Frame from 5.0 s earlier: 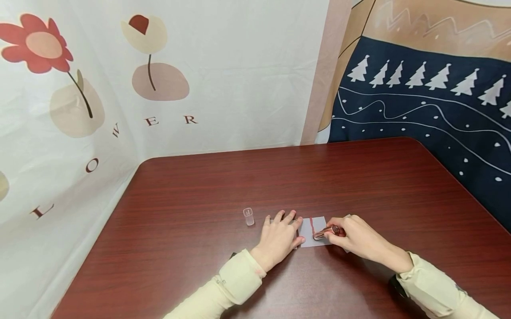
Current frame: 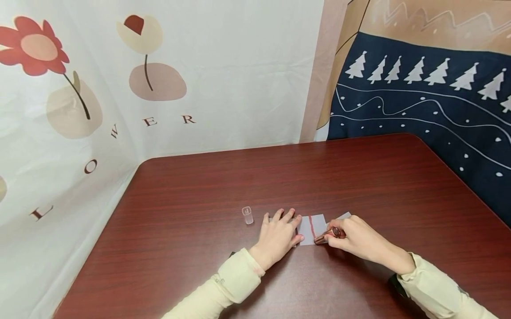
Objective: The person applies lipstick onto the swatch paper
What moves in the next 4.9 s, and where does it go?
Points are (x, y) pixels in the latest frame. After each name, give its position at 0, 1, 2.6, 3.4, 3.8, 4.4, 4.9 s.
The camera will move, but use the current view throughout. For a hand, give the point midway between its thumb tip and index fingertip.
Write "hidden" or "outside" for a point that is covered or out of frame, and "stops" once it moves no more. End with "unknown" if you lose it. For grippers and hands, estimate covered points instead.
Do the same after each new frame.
rose-gold lipstick tube: (328, 235) (328, 236) (328, 237) (337, 227) (340, 223) (368, 214) (375, 210)
pale square swatch paper: (343, 218) (343, 218) (343, 218) (343, 218) (343, 218) (343, 218) (353, 239)

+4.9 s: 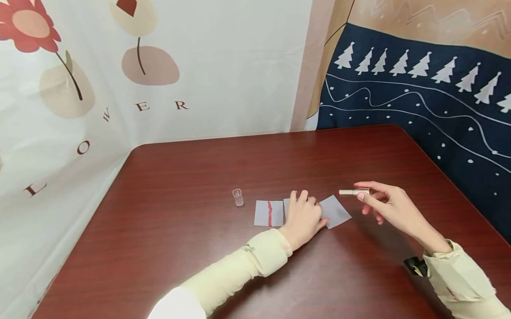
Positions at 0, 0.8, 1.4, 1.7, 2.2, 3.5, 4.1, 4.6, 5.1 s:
rose-gold lipstick tube: (356, 191) (352, 196) (345, 198) (343, 198) (343, 199) (342, 202) stops
right hand: (352, 193) (345, 197) (336, 199) (334, 199) (332, 200) (333, 202) stops

